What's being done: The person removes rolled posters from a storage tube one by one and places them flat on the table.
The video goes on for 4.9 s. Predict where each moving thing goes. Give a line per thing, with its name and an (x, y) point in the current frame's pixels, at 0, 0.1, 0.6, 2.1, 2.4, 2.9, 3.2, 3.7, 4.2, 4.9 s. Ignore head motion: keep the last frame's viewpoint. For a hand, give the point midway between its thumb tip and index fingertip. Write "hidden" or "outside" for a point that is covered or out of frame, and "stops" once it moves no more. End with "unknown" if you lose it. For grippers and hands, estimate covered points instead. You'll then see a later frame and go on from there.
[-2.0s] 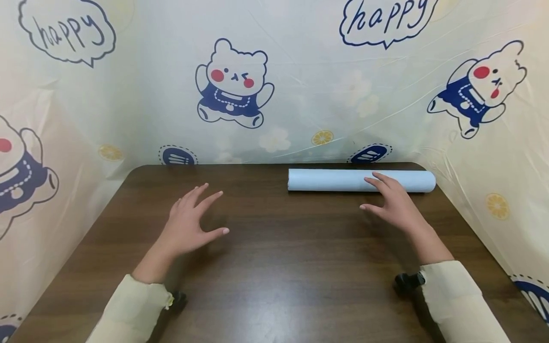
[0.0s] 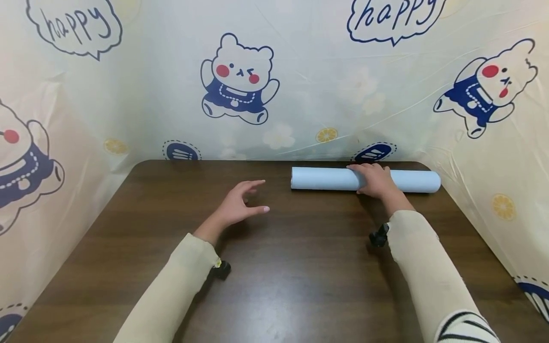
light blue storage tube: (365, 179) (365, 181) (366, 184) (347, 195) (347, 197) (353, 201) (358, 200) (365, 200) (368, 199) (366, 205)
racing driver poster: hidden hidden hidden (264, 200) (264, 202) (265, 204) (263, 204) (258, 202) (257, 205) (254, 211)
left hand: (258, 195) (259, 194) (251, 193) (257, 197) (258, 199) (252, 198) (243, 196) (232, 195) (232, 189) (247, 210)
right hand: (346, 179) (345, 181) (348, 184) (333, 197) (335, 200) (337, 202) (341, 203) (348, 202) (348, 201) (346, 206)

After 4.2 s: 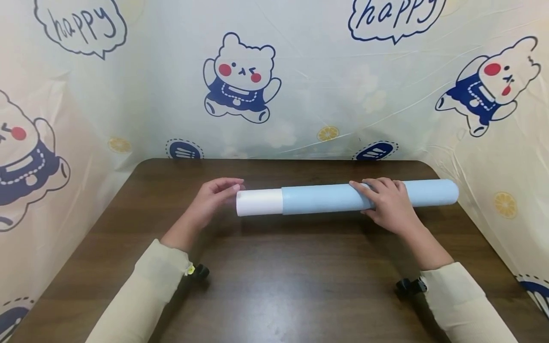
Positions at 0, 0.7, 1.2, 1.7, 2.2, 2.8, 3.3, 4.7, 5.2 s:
light blue storage tube: (369, 196) (367, 202) (374, 205) (365, 203) (358, 207) (361, 209) (371, 210) (365, 210) (363, 211)
racing driver poster: (259, 202) (256, 208) (250, 210) (242, 208) (228, 214) (228, 214) (224, 215) (215, 214) (209, 215)
left hand: (234, 186) (249, 208) (230, 209) (240, 209) (255, 212) (252, 211) (233, 214) (243, 213) (234, 214)
right hand: (349, 199) (347, 204) (353, 207) (343, 206) (336, 209) (339, 211) (348, 213) (343, 212) (341, 212)

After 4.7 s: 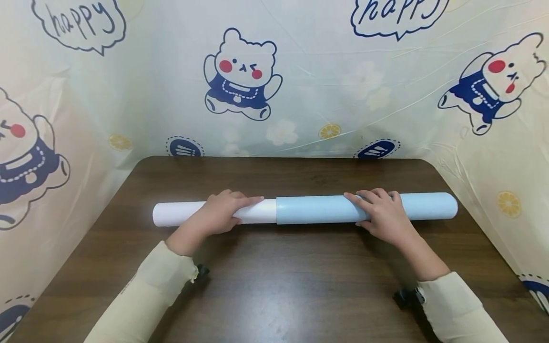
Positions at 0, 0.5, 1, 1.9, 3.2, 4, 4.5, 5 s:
light blue storage tube: (366, 209) (365, 209) (374, 207) (398, 208) (449, 217) (467, 225) stops
racing driver poster: (215, 212) (210, 213) (205, 213) (192, 209) (191, 211) (189, 210) (189, 209) (193, 209)
left hand: (243, 211) (235, 212) (218, 211) (197, 205) (197, 206) (196, 205) (197, 204) (200, 204)
right hand: (344, 211) (343, 211) (351, 210) (375, 202) (420, 199) (445, 204) stops

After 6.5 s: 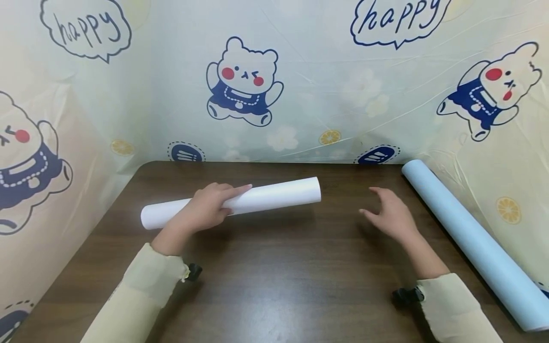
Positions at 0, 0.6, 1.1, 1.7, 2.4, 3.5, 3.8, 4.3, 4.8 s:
racing driver poster: (232, 202) (280, 197) (305, 187) (311, 180) (289, 209) (290, 230) stops
left hand: (233, 200) (271, 196) (272, 197) (284, 200) (277, 192) (277, 218) (281, 228) (271, 231) (258, 238)
right hand: (359, 199) (317, 189) (338, 167) (318, 173) (300, 187) (303, 214) (307, 212) (317, 214) (328, 216)

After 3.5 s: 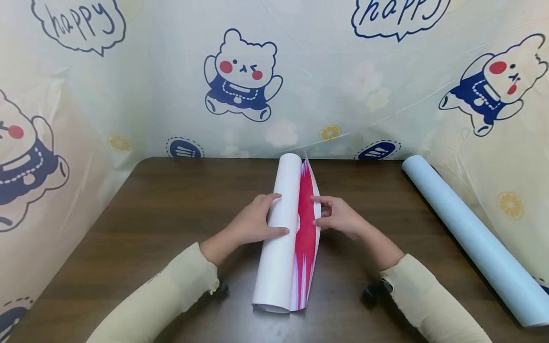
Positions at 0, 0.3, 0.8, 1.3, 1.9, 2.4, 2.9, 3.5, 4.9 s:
racing driver poster: (289, 227) (289, 226) (291, 226) (290, 228) (292, 227) (294, 228) (299, 226) (294, 227) (270, 228)
left hand: (277, 215) (280, 225) (270, 228) (257, 235) (246, 230) (238, 232) (233, 233) (210, 234) (154, 221)
right hand: (302, 210) (307, 209) (316, 210) (328, 213) (338, 214) (347, 214) (360, 212) (367, 214) (367, 221)

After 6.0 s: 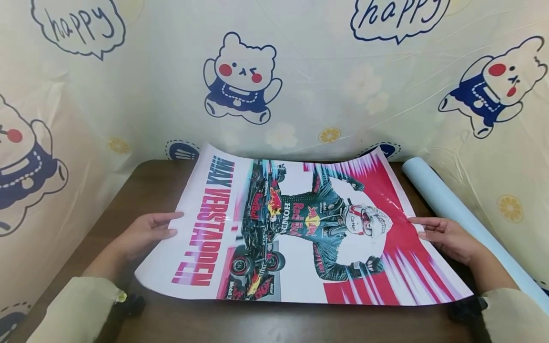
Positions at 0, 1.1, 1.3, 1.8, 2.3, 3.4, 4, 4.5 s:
left hand: (173, 224) (173, 222) (172, 223) (175, 225) (175, 226) (190, 191) (182, 198) (180, 195)
right hand: (407, 227) (408, 227) (407, 227) (401, 234) (399, 233) (385, 203) (387, 202) (392, 201)

